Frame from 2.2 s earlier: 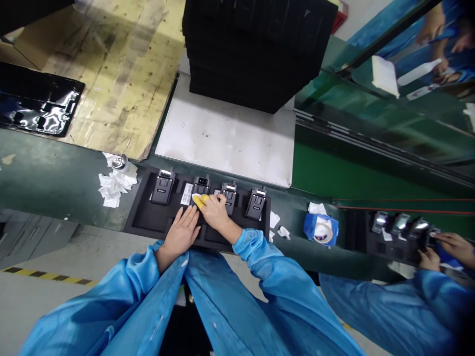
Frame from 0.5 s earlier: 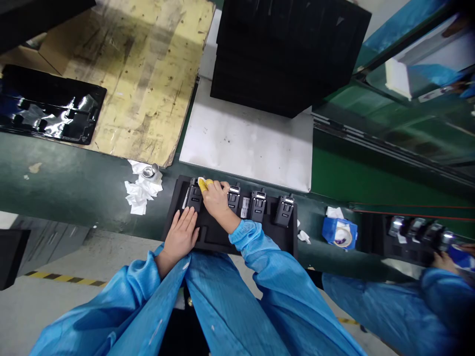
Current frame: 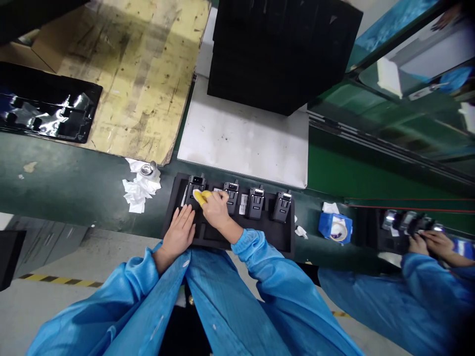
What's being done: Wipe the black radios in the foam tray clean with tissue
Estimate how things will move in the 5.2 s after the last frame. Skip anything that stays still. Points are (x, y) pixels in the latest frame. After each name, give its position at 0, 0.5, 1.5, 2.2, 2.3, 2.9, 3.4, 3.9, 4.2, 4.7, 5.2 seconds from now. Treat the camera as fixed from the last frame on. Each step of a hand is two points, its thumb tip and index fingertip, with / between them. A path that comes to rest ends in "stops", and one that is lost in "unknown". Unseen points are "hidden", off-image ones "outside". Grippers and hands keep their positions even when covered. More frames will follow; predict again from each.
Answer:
black radio: (194, 192) (194, 192) (184, 178) (185, 179) (186, 175) (190, 178) stops
black radio: (232, 194) (232, 194) (232, 194) (232, 194) (232, 194) (232, 194) (229, 193) (228, 183) (226, 187) (231, 188) (231, 188)
black radio: (255, 203) (255, 203) (255, 203) (255, 203) (255, 203) (255, 203) (253, 197) (254, 190) (249, 193) (256, 193) (256, 193)
black radio: (281, 207) (281, 207) (281, 207) (280, 199) (279, 194) (275, 196) (280, 199) stops
white tissue: (196, 193) (227, 192) (283, 211) (283, 227) (283, 227) (283, 227) (283, 227) (283, 227) (283, 227) (283, 227) (287, 223)
left hand: (193, 226)/(197, 211) (191, 220)/(194, 206) (188, 189)/(183, 191) (169, 187)/(188, 184) (168, 184)/(188, 181) (184, 195)/(178, 186) (237, 209)/(216, 186) (219, 185)/(228, 189) (214, 193)/(222, 196) (222, 204)/(216, 192) (275, 232)/(274, 224)
right hand: (202, 200)/(196, 195) (239, 203)/(233, 202) (295, 210)/(300, 201) (279, 206)/(279, 200) (281, 201)/(272, 199) (277, 209)/(273, 207) (239, 212)/(253, 197) (255, 196)/(246, 196) (251, 205)/(246, 203) (280, 220)/(277, 211) (296, 227)/(294, 225)

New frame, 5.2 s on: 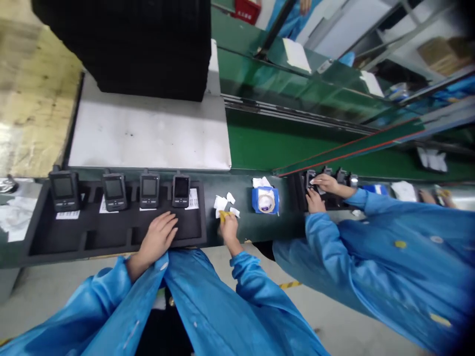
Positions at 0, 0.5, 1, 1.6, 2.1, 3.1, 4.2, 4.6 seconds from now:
white tissue: (220, 214) (181, 187) (179, 197) (186, 190) (165, 184) (166, 196) (135, 194) (139, 194)
left hand: (178, 229)/(178, 220) (184, 229)/(186, 216) (184, 230)/(184, 216) (185, 230)/(184, 216) (164, 229)/(162, 216) (161, 229)/(156, 216) (131, 233)/(132, 227) (128, 234)/(132, 227)
right hand: (220, 216)/(218, 215) (184, 199)/(179, 200) (184, 198)/(180, 198) (192, 197)/(186, 197) (171, 189)/(165, 191) (169, 201)/(168, 204) (132, 202)/(133, 204) (139, 200)/(133, 200)

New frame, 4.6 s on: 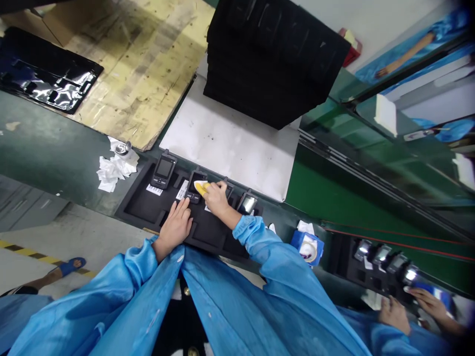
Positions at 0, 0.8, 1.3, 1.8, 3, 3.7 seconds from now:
white tissue: (199, 184) (167, 160) (162, 180) (173, 178) (171, 172) (252, 214)
left hand: (190, 219)/(192, 213) (159, 206)/(163, 204) (160, 208)/(165, 205) (159, 207)/(165, 204) (134, 203)/(140, 201) (131, 198)/(136, 195)
right hand: (205, 192)/(198, 190) (171, 173)/(170, 175) (165, 183)/(165, 184) (177, 187)/(174, 187) (177, 182)/(172, 182) (252, 225)/(248, 221)

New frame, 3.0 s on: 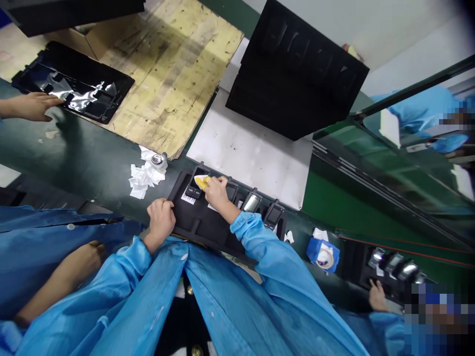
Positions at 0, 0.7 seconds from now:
white tissue: (200, 179) (279, 221)
right hand: (206, 189)/(200, 188) (279, 232)/(274, 228)

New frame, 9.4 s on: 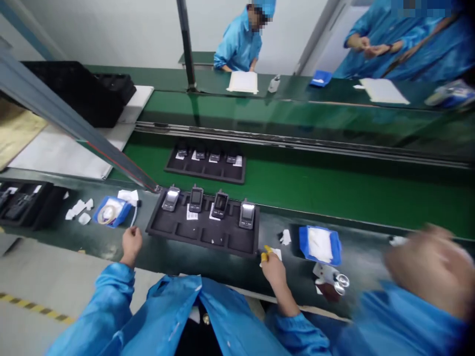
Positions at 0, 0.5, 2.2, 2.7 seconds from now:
left hand: (143, 228)/(138, 227) (158, 221)/(155, 221) (160, 210)/(156, 212) (160, 204)/(155, 206)

